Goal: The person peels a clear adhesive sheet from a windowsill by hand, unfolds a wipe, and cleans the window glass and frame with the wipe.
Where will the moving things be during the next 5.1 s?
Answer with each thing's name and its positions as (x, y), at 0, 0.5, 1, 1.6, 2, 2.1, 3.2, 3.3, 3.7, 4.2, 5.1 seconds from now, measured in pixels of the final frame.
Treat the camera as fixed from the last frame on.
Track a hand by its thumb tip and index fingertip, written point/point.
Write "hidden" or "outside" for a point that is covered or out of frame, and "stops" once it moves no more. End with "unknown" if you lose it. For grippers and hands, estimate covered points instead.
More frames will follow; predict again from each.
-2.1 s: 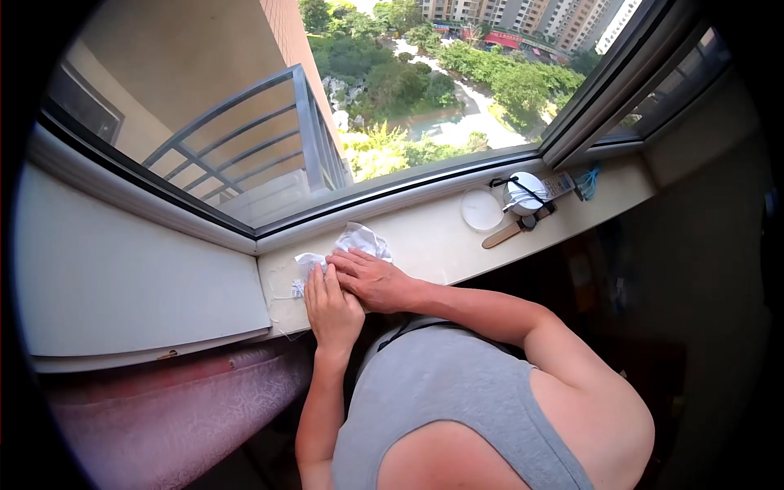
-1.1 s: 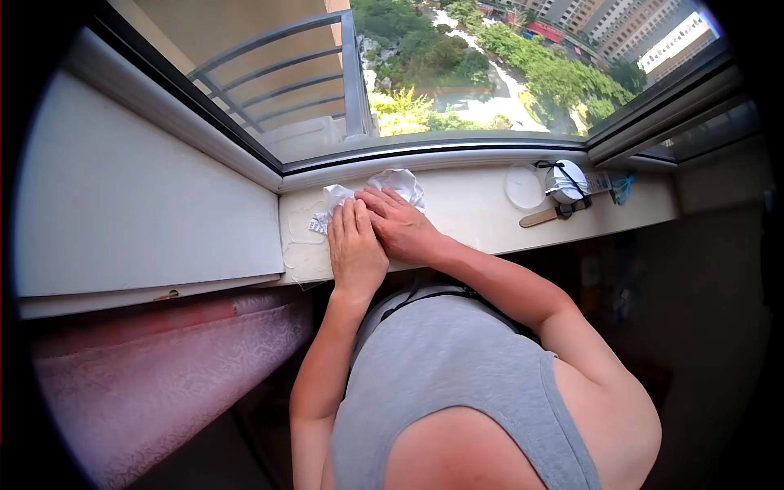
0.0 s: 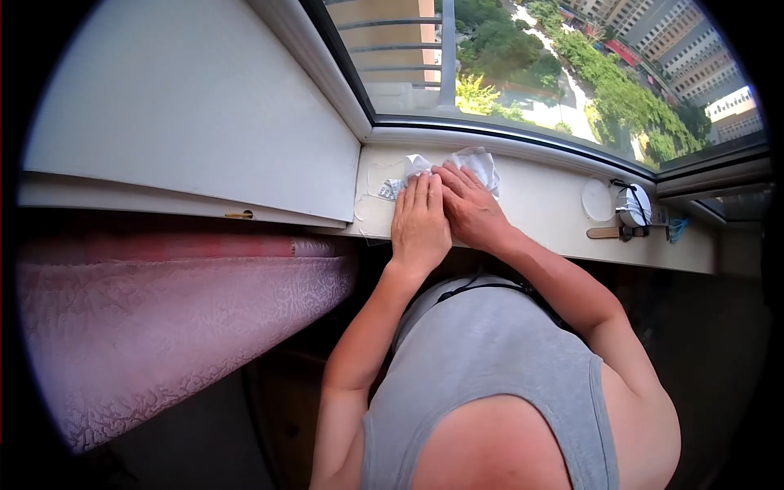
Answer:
crumpled white wipe: (446, 176) (488, 180) (446, 177) (484, 179) (502, 190) (483, 182) (499, 172) (504, 186) (509, 191) (513, 182) (504, 187)
clear adhesive sheet: (375, 200) (375, 200) (404, 219) (460, 225) hidden hidden (464, 198) (475, 192) stops
left hand: (441, 209)/(434, 174) (442, 240)/(432, 196) (439, 264)/(426, 228) (469, 245)/(474, 224) (470, 244)/(478, 227) (470, 244)/(479, 227) (479, 239)/(482, 222) (478, 239)/(481, 222) (478, 238)/(482, 221) (480, 236)/(472, 215) (480, 237)/(470, 229)
right hand: (441, 206)/(431, 179) (490, 198)/(484, 175) (459, 195)/(443, 181) (488, 197)/(477, 178) (499, 211)/(504, 207) (476, 202)/(487, 201) (483, 190)/(477, 176) (490, 206)/(482, 193) (500, 217)/(486, 200) (509, 199)/(489, 184) (485, 210)/(477, 201)

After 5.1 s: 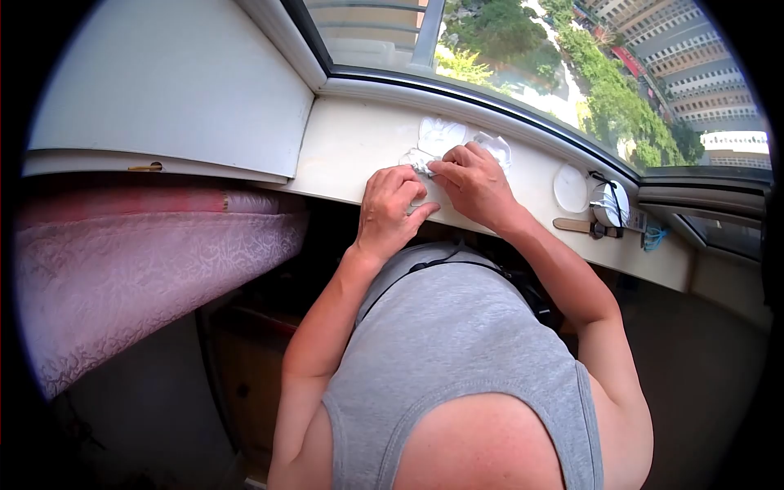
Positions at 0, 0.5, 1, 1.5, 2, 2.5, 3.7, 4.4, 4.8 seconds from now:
crumpled white wipe: (466, 157) (471, 155) (468, 142) (448, 159) (449, 145) (456, 164) (464, 172) (467, 155) (473, 150)
left hand: (431, 208)/(420, 198) (430, 208)/(420, 200) (428, 206)/(408, 185) (429, 203)/(395, 143) (431, 204)/(403, 149) (430, 204)/(402, 149) (429, 205)/(405, 152) stops
right hand: (440, 179)/(432, 168) (447, 174)/(436, 166) (441, 159)/(430, 145) (422, 193)/(405, 179) (419, 184)/(403, 170) (433, 202)/(416, 195) (427, 203)/(421, 194) (444, 173)/(428, 162) (449, 159)/(438, 149)

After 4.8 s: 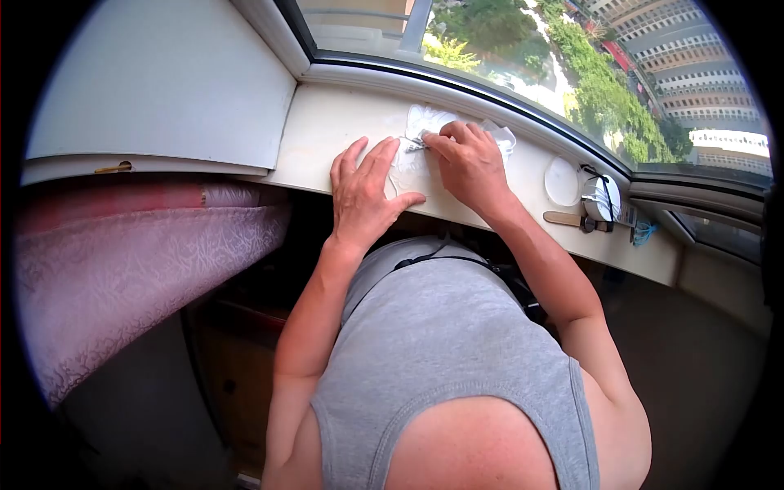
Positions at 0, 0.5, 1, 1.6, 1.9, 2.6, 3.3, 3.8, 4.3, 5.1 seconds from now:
crumpled white wipe: (463, 140) (461, 126) (482, 138) (493, 153) (496, 154) (498, 156) (495, 153) (494, 153) (494, 154) (451, 165)
clear adhesive sheet: (415, 153) (416, 156) (423, 159) (429, 160) (429, 164) (426, 178) (371, 164) (381, 165) stops
left hand: (415, 198)/(396, 141) (415, 198)/(398, 149) (408, 200)/(398, 155) (419, 213)/(404, 165) (411, 217)/(410, 186) (409, 214)/(407, 205) (356, 187)/(349, 183) (366, 189)/(331, 172) (398, 198)/(394, 175) (391, 205)/(394, 187)
right hand: (438, 149)/(427, 138) (438, 127)/(426, 115) (453, 138)/(445, 127) (466, 157)/(456, 144) (464, 153)/(457, 141) stops

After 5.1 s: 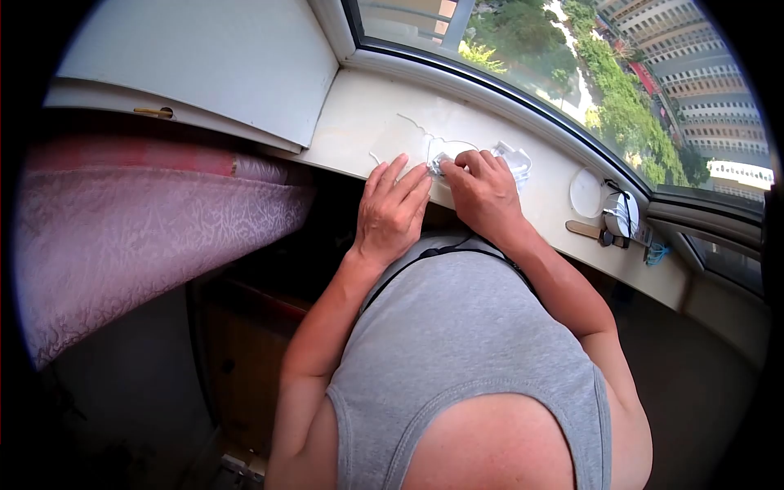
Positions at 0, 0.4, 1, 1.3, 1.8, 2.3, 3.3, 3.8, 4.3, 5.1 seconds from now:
crumpled white wipe: (485, 164) (484, 158) (496, 150) (500, 159) (490, 143) (483, 141) (485, 147) (474, 131) (455, 136) (510, 176)
clear adhesive sheet: (420, 153) (421, 151) (421, 151) (421, 151) (420, 149) (416, 150) (430, 147) (427, 144) (424, 144) (448, 143)
left hand: (423, 197)/(428, 179) (425, 196)/(429, 177) (427, 191)/(431, 176) (427, 191)/(431, 176) (428, 189)/(432, 174) (438, 198)/(442, 175) (426, 201)/(427, 176) (424, 201)/(427, 176) (424, 202)/(425, 172) (434, 181)/(431, 157)
right hand: (455, 176)/(444, 164) (455, 171)/(445, 159) (462, 162)/(454, 148) (466, 169)/(456, 155) (461, 158)/(450, 143) (455, 150)/(446, 139) (455, 155)/(445, 146) (443, 143)/(434, 130) (429, 153)/(416, 140) (483, 181)/(473, 168)

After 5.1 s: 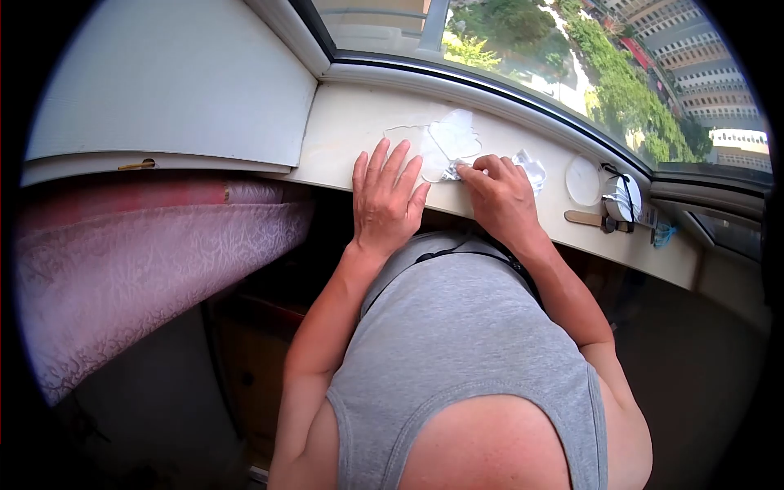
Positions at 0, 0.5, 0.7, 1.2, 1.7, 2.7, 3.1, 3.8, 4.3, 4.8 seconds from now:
crumpled white wipe: (500, 173) (496, 146) (487, 165) (507, 167) (495, 181) (491, 156) (490, 148) (489, 140) (479, 151) (486, 155)
left hand: (422, 186)/(416, 163) (419, 196)/(427, 182) (415, 198)/(424, 185) (439, 215)/(445, 200) (437, 192)/(429, 157) (454, 202)/(436, 160) (456, 200)/(428, 136) (451, 196)/(429, 138) stops
right hand: (472, 180)/(461, 168) (462, 150)/(454, 138) (457, 178)/(441, 163) (475, 179)/(465, 162) (464, 193)/(455, 176) (453, 171)/(446, 161) (456, 169)/(450, 155) (452, 159)/(445, 145) (440, 175)/(432, 160) (449, 166)/(441, 154)

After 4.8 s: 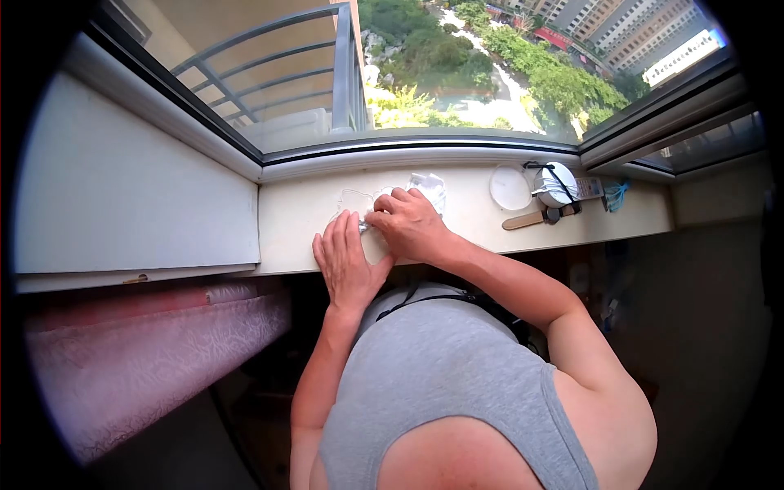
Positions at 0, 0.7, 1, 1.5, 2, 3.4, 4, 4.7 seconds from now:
crumpled white wipe: (409, 203) (428, 215) (419, 199) (431, 216) (434, 205) (418, 199) (434, 204) (421, 208)
left hand: (394, 251)/(354, 211) (397, 251)/(363, 216) stops
right hand: (381, 225)/(370, 217) (401, 229)/(391, 222) (397, 220)/(386, 211) (406, 234)/(392, 222) (406, 226)/(396, 213) (396, 227)/(382, 215) (411, 226)/(397, 219) (398, 230)/(386, 223)

